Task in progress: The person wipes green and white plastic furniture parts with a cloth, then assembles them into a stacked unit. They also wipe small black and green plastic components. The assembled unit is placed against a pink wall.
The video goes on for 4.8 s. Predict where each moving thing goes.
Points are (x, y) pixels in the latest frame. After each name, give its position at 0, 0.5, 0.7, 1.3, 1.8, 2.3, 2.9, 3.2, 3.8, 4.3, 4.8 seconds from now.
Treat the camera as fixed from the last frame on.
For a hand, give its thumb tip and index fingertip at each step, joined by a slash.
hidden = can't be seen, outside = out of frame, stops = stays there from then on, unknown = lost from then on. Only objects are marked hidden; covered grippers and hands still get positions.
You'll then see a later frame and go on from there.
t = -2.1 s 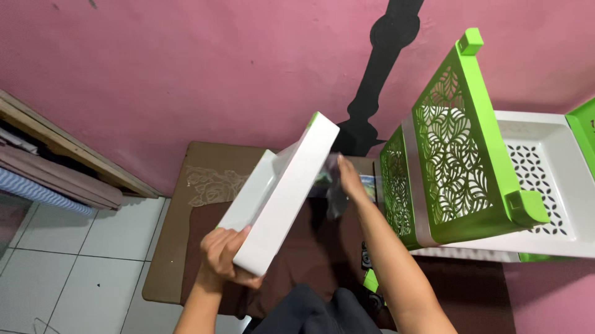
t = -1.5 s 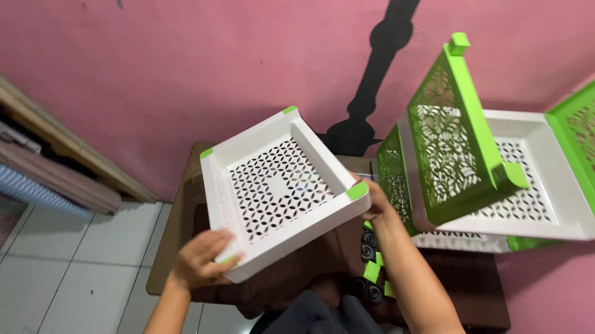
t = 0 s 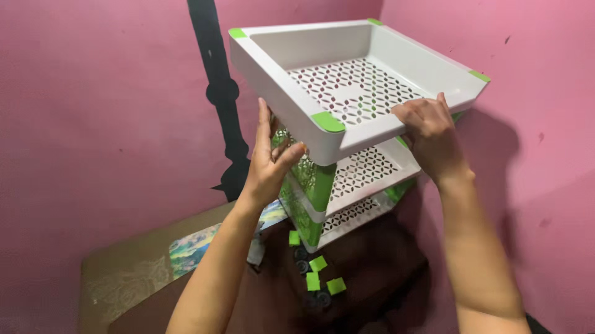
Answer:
white perforated tray with green corners: (353, 91) (372, 88) (371, 91) (370, 93) (374, 94) (380, 87) (384, 88) (383, 88) (373, 112) (342, 108) (261, 139)
green and white plastic rack: (353, 181) (353, 181) (353, 181) (353, 181) (353, 181) (353, 181) (353, 181) (353, 181) (353, 181) (345, 181) (332, 166)
left hand: (300, 146)/(261, 99) (356, 177)/(311, 114) (354, 172)/(308, 116) (354, 174)/(326, 131) (382, 162)/(393, 142) (377, 136)/(385, 122) (377, 134)/(384, 124) (372, 132)/(381, 124) (374, 159)/(382, 142) (301, 188)/(288, 176) (255, 229)/(247, 223)
right hand: (395, 128)/(394, 113) (399, 125)/(396, 113) (398, 129)/(391, 117) (394, 144)/(387, 120) (451, 126)/(487, 86) (456, 113)/(487, 89) (449, 126)/(462, 111) (444, 127)/(460, 110) (445, 135)/(448, 120) (401, 171)/(406, 172) (376, 137)/(388, 127)

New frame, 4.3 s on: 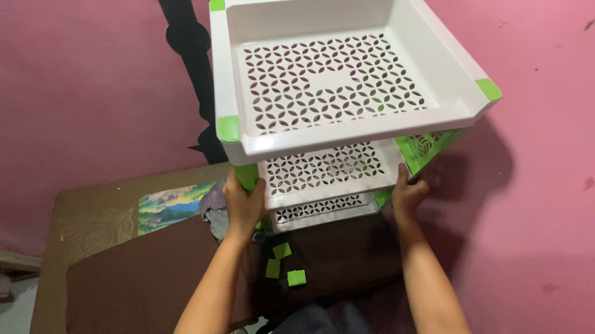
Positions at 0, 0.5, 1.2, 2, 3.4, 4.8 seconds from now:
white perforated tray with green corners: (335, 78) (220, 114) (197, 132) (142, 149) (185, 159) (232, 154)
green and white plastic rack: (327, 171) (305, 154) (319, 132) (287, 135) (313, 132) (343, 143)
black and green caster wheel: (258, 232) hidden hidden (270, 248) (257, 260) (257, 260)
left hand: (259, 182)/(247, 164) (216, 211)/(211, 200) (293, 239)/(287, 230) (268, 269)/(269, 244) (165, 90)/(170, 80) (215, 135)/(229, 139)
right hand: (402, 167)/(409, 167) (354, 138)/(372, 127) (310, 135)/(307, 127) (282, 160)/(270, 159) (219, 107)/(235, 69) (285, 157)/(279, 155)

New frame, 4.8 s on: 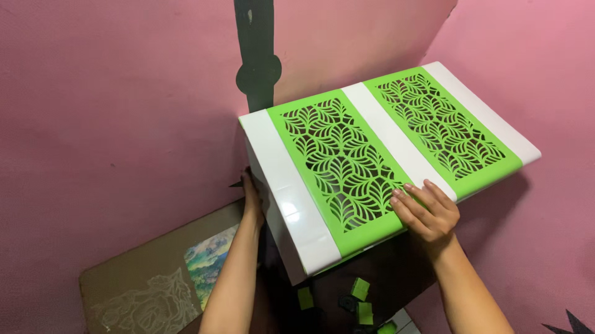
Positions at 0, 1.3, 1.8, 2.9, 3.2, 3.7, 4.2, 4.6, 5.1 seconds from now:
white perforated tray with green corners: (284, 195) (262, 191) (247, 222) stops
green and white plastic rack: (390, 167) (383, 167) (343, 192) stops
purple-grey cloth: hidden hidden (314, 289) (314, 289) (314, 289) (314, 289) (314, 289) (229, 254) (208, 281)
black and green caster wheel: (387, 328) (387, 328) hidden outside outside outside (306, 316) (231, 293) (240, 291)
left hand: (244, 175)/(247, 174) (274, 195)/(247, 166) outside outside outside outside (310, 313)/(305, 302) (237, 287)/(237, 294) (240, 280)/(236, 278)
right hand: (395, 199)/(393, 199) (381, 222)/(387, 188) (397, 299)/(411, 282) outside outside outside (323, 320)/(322, 308) (237, 268)/(233, 252) (230, 259)/(227, 250)

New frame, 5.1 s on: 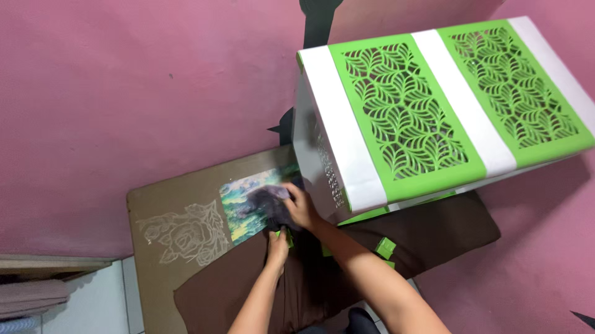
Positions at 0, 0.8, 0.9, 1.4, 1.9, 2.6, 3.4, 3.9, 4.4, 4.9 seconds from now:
purple-grey cloth: (271, 202) (489, 265) (536, 267) (586, 258) outside (586, 236) outside outside outside outside
black and green caster wheel: (283, 234) (418, 281) (438, 263) (472, 264) (517, 265) (492, 245) (468, 253) (476, 248) (476, 252) (496, 237)
left hand: (284, 223)/(277, 221) (420, 266)/(426, 253) (433, 247)/(431, 242) (514, 244)/(519, 234) (511, 244)/(516, 233) (485, 231)/(480, 222) (474, 226)/(465, 226) (474, 225)/(464, 236) (473, 226)/(461, 238) (496, 231)/(493, 221)
right hand: (283, 194)/(280, 185) (468, 237)/(459, 233) (495, 242)/(486, 233) (533, 236)/(528, 225) (537, 217)/(527, 210) (532, 214)/(521, 206) (497, 234)/(506, 227) (521, 235)/(527, 222) (513, 241)/(521, 229) (507, 235)/(510, 229)

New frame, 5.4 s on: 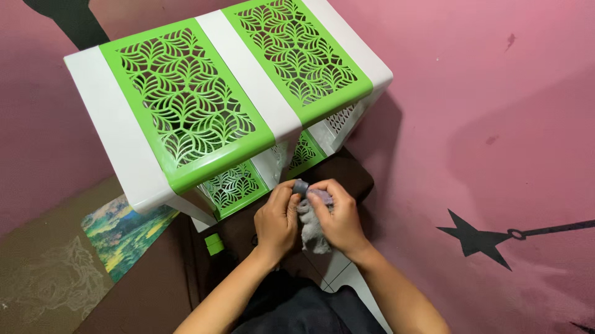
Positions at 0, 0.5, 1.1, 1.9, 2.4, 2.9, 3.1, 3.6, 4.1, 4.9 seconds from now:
purple-grey cloth: (314, 221) (313, 221) (328, 197) (325, 206) (326, 200) (319, 198) (319, 194) (320, 191) (333, 216) (317, 211)
black and green caster wheel: (299, 197) (297, 210) (297, 218) (307, 233) (305, 232) (301, 222) (303, 225) (305, 221) (308, 211) (306, 205)
left hand: (300, 192)/(298, 191) (292, 191)/(295, 198) (291, 198)/(303, 202) (311, 208)/(315, 221) (308, 206)/(306, 222) (304, 200)/(304, 215) (306, 202)/(305, 217) (305, 197)/(301, 210) (301, 191)/(299, 202) (299, 189)/(297, 202)
right hand: (310, 194)/(311, 190) (309, 213)/(308, 203) (327, 219)/(320, 207) (325, 225)/(320, 213) (323, 221)/(315, 213) (316, 218)/(308, 207) (318, 217)/(312, 208) (318, 214)/(312, 206) (332, 193)/(333, 184) (317, 210)/(317, 200)

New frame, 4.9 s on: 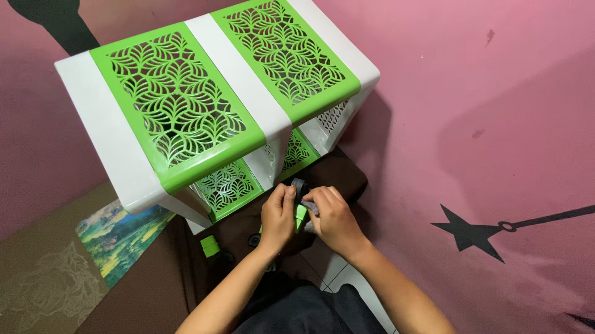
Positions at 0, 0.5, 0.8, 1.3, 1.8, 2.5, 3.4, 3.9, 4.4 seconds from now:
purple-grey cloth: (311, 210) (310, 212) (318, 194) (319, 220) (318, 197) (327, 224) (321, 202) (303, 201) (323, 182)
black and green caster wheel: (300, 204) (300, 208) (305, 210) (304, 220) (297, 222) (306, 224) (303, 211) (292, 216) (296, 221)
left hand: (293, 188)/(291, 202) (293, 192)/(292, 206) (296, 192)/(301, 206) (300, 196)/(301, 210) (300, 199)/(308, 208) (310, 201)/(314, 213) (295, 192)/(308, 188) (275, 191)/(301, 202) (280, 189)/(299, 216)
right hand: (311, 208)/(311, 199) (315, 208)/(313, 200) (321, 199)/(319, 191) (314, 207)/(308, 200) (315, 226)/(312, 222) (329, 203)/(327, 194) (321, 190)/(325, 183) (303, 221)/(295, 205) (310, 211)/(304, 200)

